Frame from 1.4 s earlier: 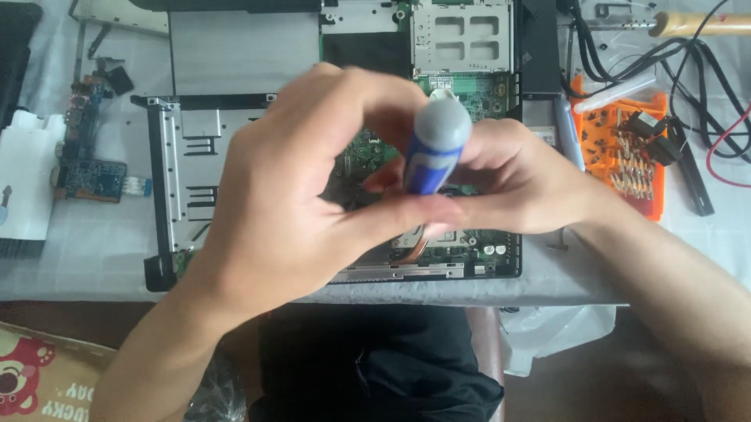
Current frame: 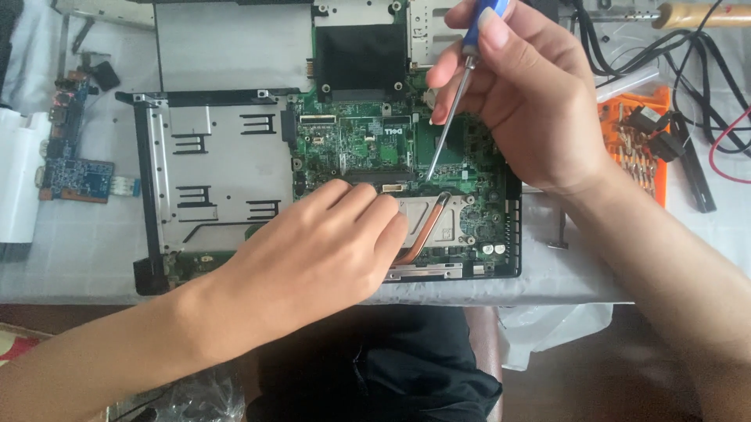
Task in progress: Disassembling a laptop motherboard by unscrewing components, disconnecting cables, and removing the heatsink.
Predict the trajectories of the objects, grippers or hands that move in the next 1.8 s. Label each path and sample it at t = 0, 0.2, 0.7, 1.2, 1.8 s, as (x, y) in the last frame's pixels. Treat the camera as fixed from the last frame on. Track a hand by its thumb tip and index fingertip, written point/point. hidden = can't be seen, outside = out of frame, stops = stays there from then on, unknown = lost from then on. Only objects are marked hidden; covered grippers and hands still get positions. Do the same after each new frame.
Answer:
left hand: (384, 231)/(375, 224) (397, 234)/(377, 227) (394, 225)/(386, 214) (388, 225)/(379, 216) (500, 216)/(512, 197)
right hand: (497, 26)/(457, 23) (492, 32)/(453, 24) (495, 31)/(455, 26) (494, 28)/(450, 22) (472, 83)/(453, 69)

